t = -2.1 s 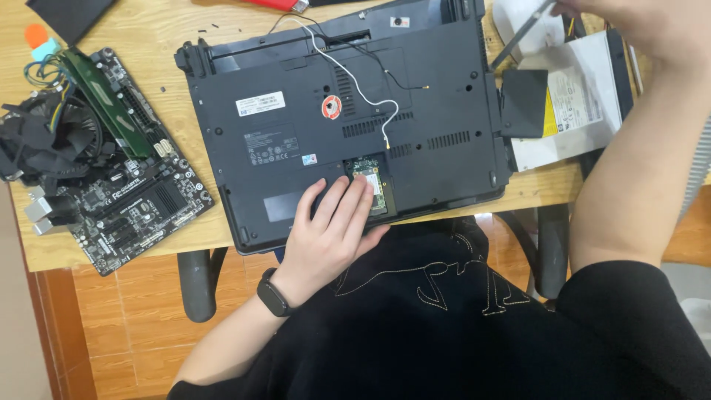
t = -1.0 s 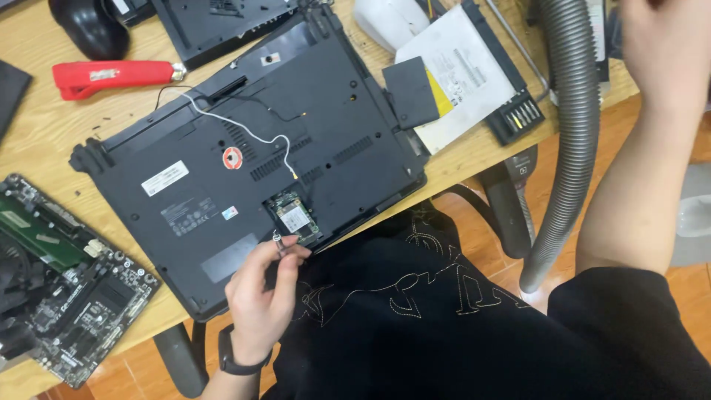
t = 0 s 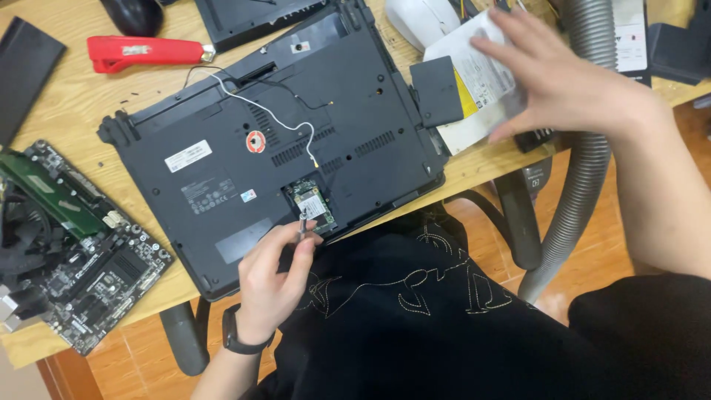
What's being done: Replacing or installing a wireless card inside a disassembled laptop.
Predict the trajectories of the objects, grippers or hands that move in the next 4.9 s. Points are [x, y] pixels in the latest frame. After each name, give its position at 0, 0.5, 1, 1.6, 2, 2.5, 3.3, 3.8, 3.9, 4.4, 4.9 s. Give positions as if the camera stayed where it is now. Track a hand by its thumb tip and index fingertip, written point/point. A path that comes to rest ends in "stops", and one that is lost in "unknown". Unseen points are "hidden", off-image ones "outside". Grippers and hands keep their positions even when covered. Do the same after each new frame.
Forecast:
slim silver screwdriver: [303, 227] [302, 234] [303, 237] [307, 235] [304, 236] [272, 221] [321, 223] [324, 235] [326, 235] [328, 236] [330, 230]
silver optical drive: [480, 78] [473, 92] [483, 107] [474, 25] outside stops
small black cover plate: [437, 91] [439, 95] [456, 91] hidden hidden hidden outside stops
L-shaped metal hex key: hidden hidden hidden [435, 95] [435, 95] [466, 88] [403, 175] [372, 225] [371, 226] [377, 212] [395, 192]
left hand: [310, 239]/[307, 223] [312, 241]/[308, 226] [315, 243]/[309, 231] [315, 242]/[308, 230] [317, 243]/[310, 229] [287, 237]/[297, 222] [319, 236]/[319, 223] [324, 243]/[321, 230] [324, 244]/[321, 231] [327, 247]/[324, 228] [329, 249]/[324, 219]
right hand: [496, 141]/[481, 44] [484, 156]/[434, 67] [497, 156]/[451, 71] [473, 59]/[501, 23] [466, 57]/[475, 31] [480, 88]/[485, 78] [394, 184]/[373, 178] [357, 236]/[328, 214] [357, 233]/[329, 214] [357, 215]/[343, 210] [365, 197]/[356, 191]

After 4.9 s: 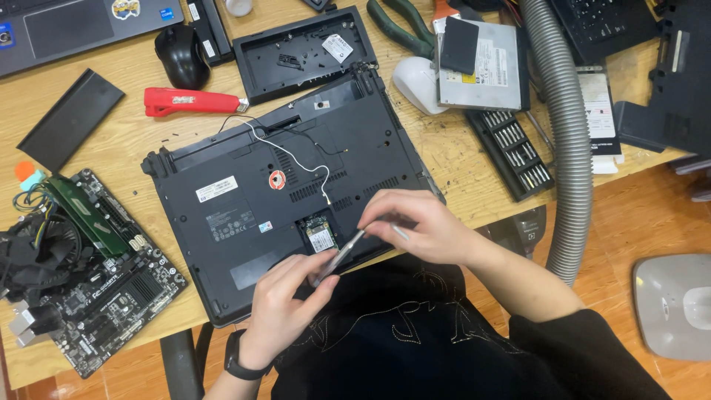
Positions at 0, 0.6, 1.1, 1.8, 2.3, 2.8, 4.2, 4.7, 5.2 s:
slim silver screwdriver: [340, 256] [432, 156] [429, 142] [411, 142] stops
L-shaped metal hex key: [399, 231] [467, 179] [457, 186] [446, 182] [456, 172] [387, 187] [369, 193] [366, 190] [361, 185]
left hand: [336, 280]/[333, 251] [334, 281]/[332, 249] [332, 279]/[331, 250] [333, 278]/[334, 253] [329, 271]/[333, 248] [349, 235]/[342, 195] [347, 234]/[339, 194] [347, 234]/[340, 196] [351, 247]/[338, 192]
right hand: [372, 230]/[364, 224] [477, 139]/[470, 137] [457, 170]/[455, 156] [435, 173]/[439, 159] [450, 161]/[449, 154] [376, 176]/[361, 182] [370, 181]/[354, 168] [369, 178]/[360, 146] [385, 188]/[395, 107]

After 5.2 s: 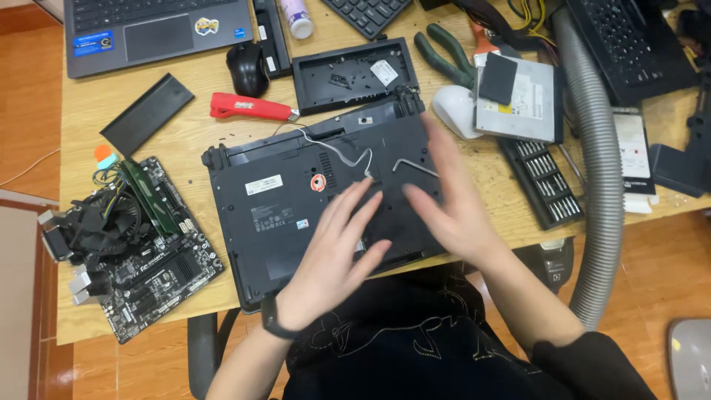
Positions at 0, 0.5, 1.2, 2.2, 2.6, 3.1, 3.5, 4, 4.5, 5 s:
left hand: [384, 247]/[377, 195] [294, 282]/[273, 224] [342, 220]/[334, 176] [345, 224]/[340, 183] stops
right hand: [420, 193]/[435, 123] [532, 326]/[554, 233] [365, 189]/[368, 129] [360, 194]/[356, 140] [361, 196]/[354, 144] [361, 197]/[353, 146] [361, 197]/[353, 146] [361, 196]/[353, 148] [360, 197]/[353, 148] [362, 197]/[349, 155]

